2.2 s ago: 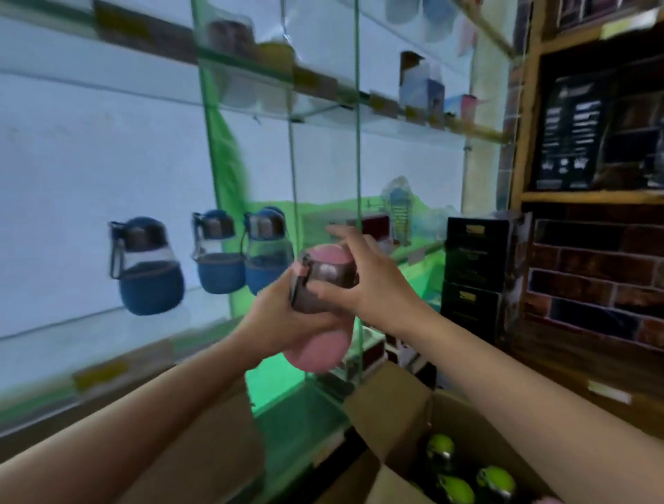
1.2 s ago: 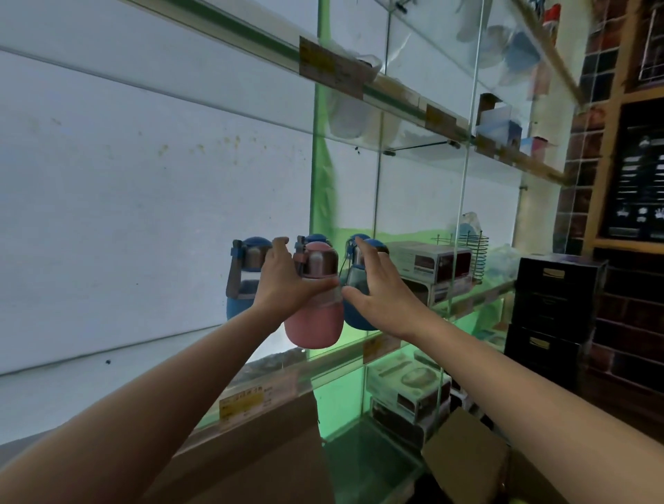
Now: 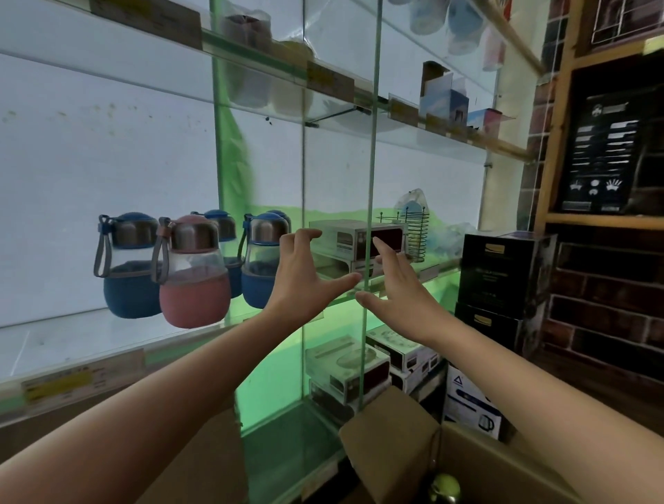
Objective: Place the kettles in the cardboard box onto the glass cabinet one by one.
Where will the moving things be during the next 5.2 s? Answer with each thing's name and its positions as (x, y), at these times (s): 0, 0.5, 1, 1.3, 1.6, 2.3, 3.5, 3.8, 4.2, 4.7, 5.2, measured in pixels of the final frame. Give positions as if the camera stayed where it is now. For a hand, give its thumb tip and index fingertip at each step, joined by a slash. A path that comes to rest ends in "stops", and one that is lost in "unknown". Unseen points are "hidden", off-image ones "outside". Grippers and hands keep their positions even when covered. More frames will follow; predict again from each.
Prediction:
pink glass bottle with steel lid: outside outside outside outside outside outside (516, 488) (413, 417) (145, 298) (41, 281) (40, 280)
left hand: (359, 274)/(323, 227) (353, 284)/(318, 238) (353, 287)/(319, 241) (363, 292)/(329, 246) (415, 332)/(381, 285) (555, 490)/(511, 428) outside/(483, 432) (442, 445)/(415, 379) (186, 296)/(185, 247) (80, 271)/(67, 247) (59, 250)/outside
right hand: (353, 290)/(370, 233) (347, 291)/(365, 236) (342, 292)/(364, 238) (352, 294)/(376, 240) (416, 341)/(434, 282) outside/(586, 458) (502, 475)/(485, 426) (396, 391)/(394, 335) (122, 255)/(177, 199) (72, 266)/(77, 225) (65, 272)/(70, 225)

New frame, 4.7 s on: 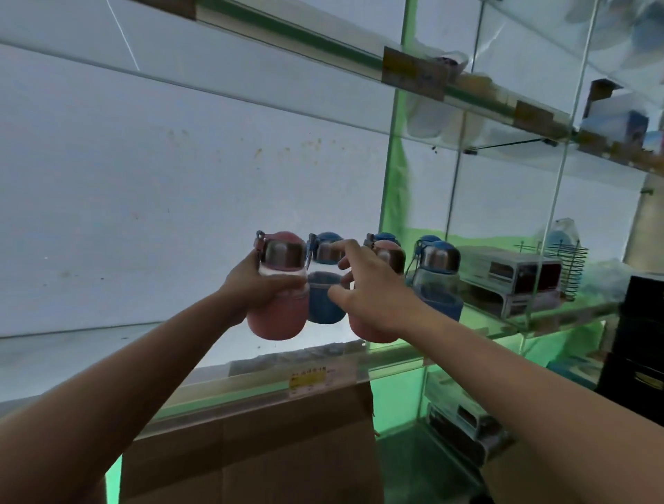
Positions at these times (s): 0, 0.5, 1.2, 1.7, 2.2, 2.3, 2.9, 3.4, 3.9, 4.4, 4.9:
pink glass bottle with steel lid: (278, 286) (270, 284) (263, 282) stops
pink glass bottle with steel lid: outside outside outside outside outside outside outside outside (417, 325) (320, 296) (321, 299)
left hand: (311, 282)/(292, 259) (291, 262)/(241, 230) (584, 397)/(539, 358) outside outside outside outside outside (459, 349)/(418, 277) (350, 300)/(310, 270) (362, 289)/(298, 227)
right hand: (327, 282)/(324, 247) (324, 287)/(322, 247) (584, 410)/(577, 351) outside outside outside outside outside (418, 294)/(437, 242) (351, 276)/(367, 238) (366, 287)/(376, 250)

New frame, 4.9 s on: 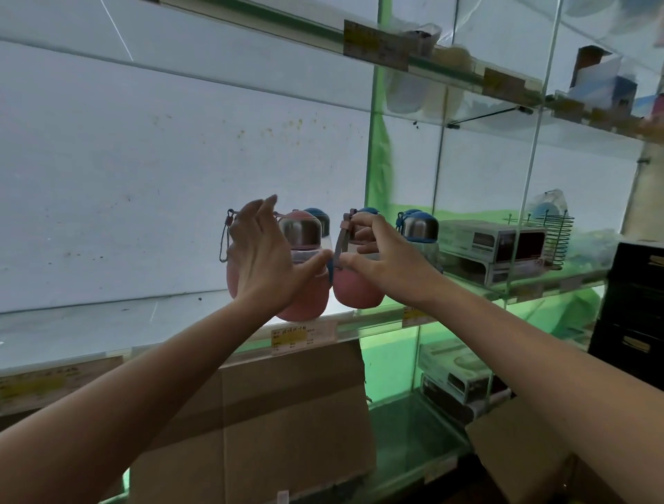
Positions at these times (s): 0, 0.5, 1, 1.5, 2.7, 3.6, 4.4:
green glass bottle with steel lid: outside outside outside outside (568, 383) (165, 262) (163, 259)
left hand: (335, 253)/(275, 199) (545, 357)/(507, 308) outside/(661, 486) outside (603, 397)/(559, 339) (183, 252)/(180, 229) (206, 207)/(144, 175)
right hand: (337, 250)/(348, 217) (547, 364)/(549, 321) outside outside (550, 354)/(560, 301) (146, 237)/(162, 194) (201, 207)/(228, 163)

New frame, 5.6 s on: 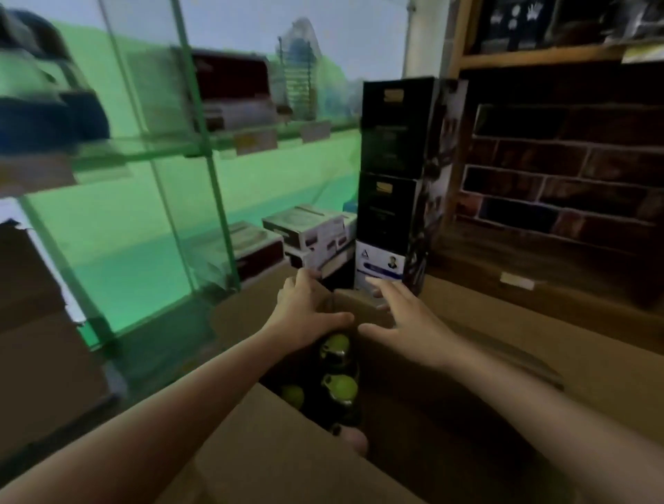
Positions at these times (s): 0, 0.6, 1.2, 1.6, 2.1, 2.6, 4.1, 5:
pink glass bottle with steel lid: (352, 440) (355, 436) (374, 414) (319, 334) hidden hidden hidden hidden
left hand: (353, 315)/(322, 275) (345, 380)/(323, 341) (349, 391)/(342, 345) (343, 364)/(330, 294) outside unknown
right hand: (352, 320)/(361, 271) (354, 450)/(333, 418) (368, 424)/(356, 385) (308, 319)/(304, 261) unknown

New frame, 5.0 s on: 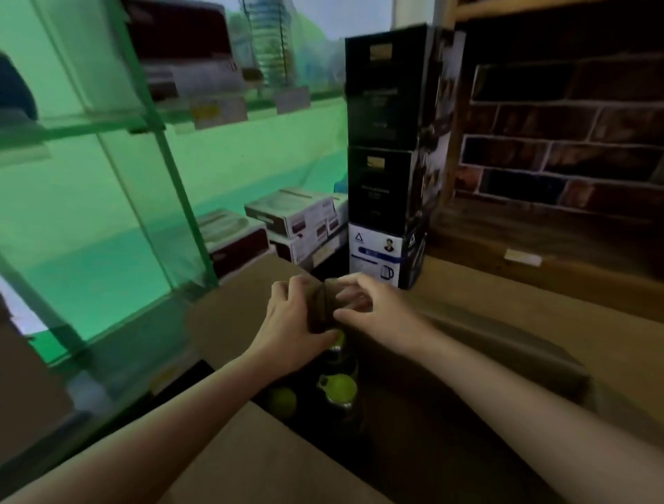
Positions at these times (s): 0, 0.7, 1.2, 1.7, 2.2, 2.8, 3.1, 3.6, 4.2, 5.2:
green glass bottle with steel lid: (340, 404) (334, 395) (339, 352) outside hidden hidden hidden hidden hidden hidden
left hand: (339, 331)/(314, 277) (336, 390)/(316, 333) (347, 378)/(319, 305) (34, 235)/(56, 129) unknown
right hand: (331, 309)/(331, 278) (332, 416)/(327, 365) (327, 349)/(333, 304) outside/(31, 61) unknown

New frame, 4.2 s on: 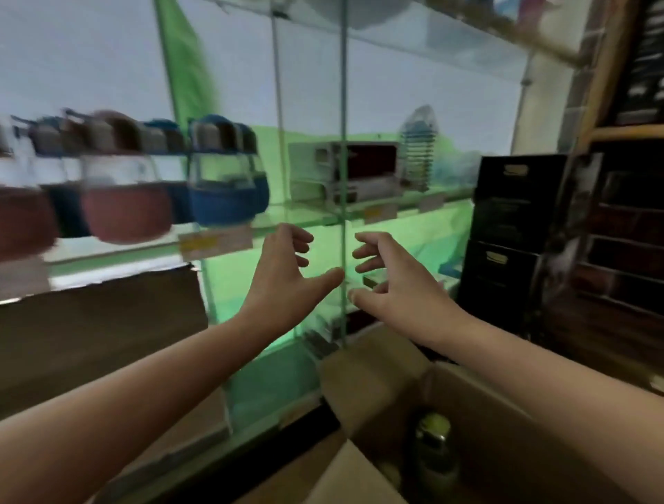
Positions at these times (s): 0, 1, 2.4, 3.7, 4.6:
green glass bottle with steel lid: (435, 452) (435, 443) hidden outside hidden
left hand: (341, 268)/(313, 240) (439, 440)/(419, 399) outside outside (389, 325)/(357, 303)
right hand: (345, 285)/(351, 228) (424, 443)/(426, 402) unknown

